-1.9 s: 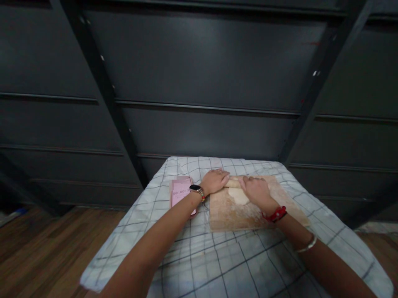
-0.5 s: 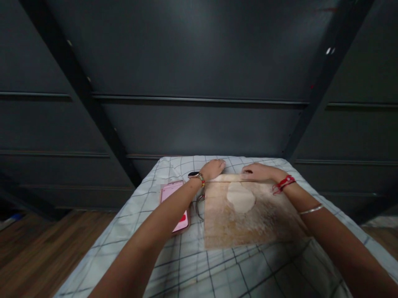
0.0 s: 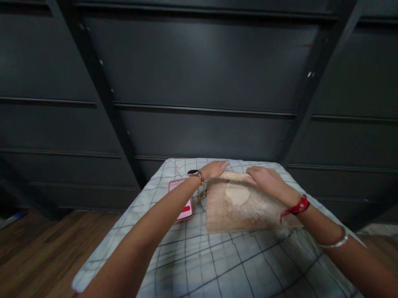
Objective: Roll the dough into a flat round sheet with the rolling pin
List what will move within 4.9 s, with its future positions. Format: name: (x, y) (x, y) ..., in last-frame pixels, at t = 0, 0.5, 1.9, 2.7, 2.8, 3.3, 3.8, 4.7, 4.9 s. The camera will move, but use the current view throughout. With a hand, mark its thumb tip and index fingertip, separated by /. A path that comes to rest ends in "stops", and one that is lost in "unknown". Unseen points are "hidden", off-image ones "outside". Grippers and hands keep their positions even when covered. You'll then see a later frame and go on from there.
wooden rolling pin: (235, 176) (239, 185) (241, 187) (241, 189) (241, 189) (238, 192) (230, 197) (235, 192) (233, 192)
right hand: (245, 177)/(248, 178) (246, 188)/(247, 191) (252, 182)/(251, 182) (253, 190)/(248, 186) (252, 190)/(249, 187) (244, 196)/(245, 190) (241, 212)/(236, 199) (250, 180)/(246, 180) (250, 181)/(247, 182)

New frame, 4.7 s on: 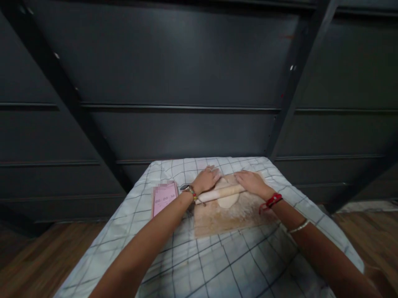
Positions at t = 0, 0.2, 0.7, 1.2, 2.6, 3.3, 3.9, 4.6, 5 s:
wooden rolling pin: (224, 192) (222, 192) (227, 193) (231, 204) (223, 188) (229, 208) (226, 180) (218, 181) (220, 181)
left hand: (220, 175)/(220, 174) (222, 176)/(221, 176) (223, 186)/(220, 177) (234, 209)/(231, 192) (216, 183)/(215, 184) (242, 217)/(237, 197) (216, 177)/(211, 170) (208, 168)/(207, 169) (209, 174)/(208, 175)
right hand: (238, 179)/(235, 178) (238, 180)/(236, 180) (235, 181)/(231, 181) (246, 197)/(240, 193) (226, 176)/(223, 171) (252, 207)/(244, 196) (239, 180)/(235, 180) (225, 172)/(224, 175) (227, 175)/(229, 177)

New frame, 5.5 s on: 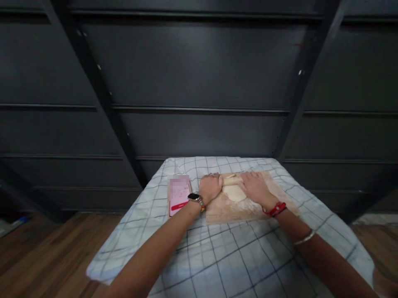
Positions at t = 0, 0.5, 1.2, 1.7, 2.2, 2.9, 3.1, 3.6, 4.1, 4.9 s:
wooden rolling pin: (231, 181) (228, 175) (225, 173) (229, 180) (231, 182) (227, 190) (225, 192) (238, 181) (241, 187) (237, 194)
left hand: (221, 177)/(218, 181) (218, 170)/(217, 172) (218, 164)/(217, 170) (220, 172)/(219, 177) (221, 172)/(222, 173) (215, 183)/(217, 179) (214, 186)/(216, 181) (225, 171)/(226, 165) (233, 170)/(235, 167) (227, 178)/(230, 172)
right hand: (239, 182)/(241, 179) (232, 165)/(237, 170) (230, 170)/(234, 169) (235, 172)/(241, 173) (239, 178)/(236, 175) (234, 199)/(230, 189) (236, 205)/(229, 192) (251, 189)/(248, 182) (248, 194)/(247, 194) (243, 208)/(244, 196)

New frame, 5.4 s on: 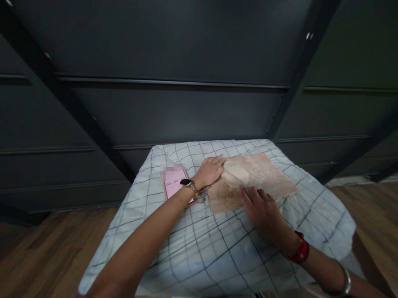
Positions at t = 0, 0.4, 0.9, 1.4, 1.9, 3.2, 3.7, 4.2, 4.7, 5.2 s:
wooden rolling pin: (234, 182) (231, 188) (241, 177) (240, 183) (237, 190) (240, 180) (243, 188) (235, 169) (234, 170) (239, 176)
left hand: (221, 167)/(225, 161) (217, 172)/(219, 165) (232, 158)/(232, 155) (227, 167)/(229, 162) (221, 178)/(223, 169) (224, 172)/(224, 168) (227, 183)/(225, 175) (219, 164)/(217, 164) (220, 163)/(219, 166) (227, 174)/(222, 168)
right hand: (248, 199)/(241, 188) (247, 206)/(234, 198) (259, 188)/(250, 178) (256, 197)/(251, 185) (264, 207)/(247, 199) (256, 187)/(257, 182) (267, 194)/(257, 187) (252, 165)/(249, 168) (249, 165)/(244, 162) (255, 174)/(251, 170)

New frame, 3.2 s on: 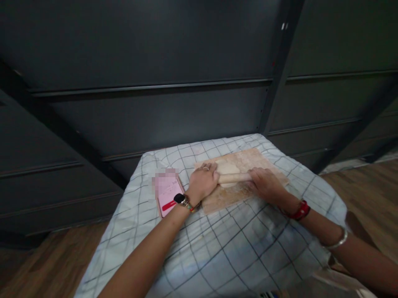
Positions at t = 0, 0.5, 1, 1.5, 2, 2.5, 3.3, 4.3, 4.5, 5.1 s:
wooden rolling pin: (232, 178) (235, 186) (227, 168) (227, 168) (231, 174) (238, 185) (227, 164) (226, 170) (225, 165) (222, 163)
left hand: (215, 172)/(216, 167) (218, 183)/(216, 174) (210, 164)/(209, 164) (211, 163)/(211, 166) (217, 174)/(213, 168) (230, 196)/(224, 180) (214, 160)/(211, 163) (216, 169)/(214, 163) (213, 159)/(212, 161) (214, 157)/(213, 162)
right hand: (248, 183)/(249, 177) (259, 189)/(249, 183) (242, 162)/(241, 165) (241, 162)/(236, 159) (246, 170)/(243, 167) (260, 182)/(253, 176) (238, 159)/(236, 163) (235, 169)/(236, 169) (227, 157)/(226, 153) unknown

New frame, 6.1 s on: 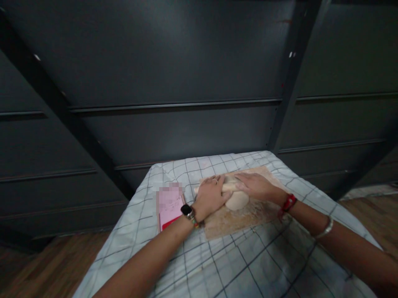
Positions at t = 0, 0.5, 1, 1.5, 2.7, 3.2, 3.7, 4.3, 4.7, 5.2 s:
left hand: (231, 192)/(224, 178) (235, 201)/(227, 174) (234, 208)/(231, 177) (232, 211)/(232, 176) (230, 185)/(224, 178) (228, 187)/(222, 179) unknown
right hand: (237, 186)/(233, 178) (236, 184)/(231, 174) (237, 184)/(231, 176) (237, 186)/(230, 176) (238, 183)/(233, 175) (240, 186)/(232, 177) (234, 172)/(231, 172) (237, 178)/(234, 174) (238, 181)/(236, 175) (242, 192)/(239, 182)

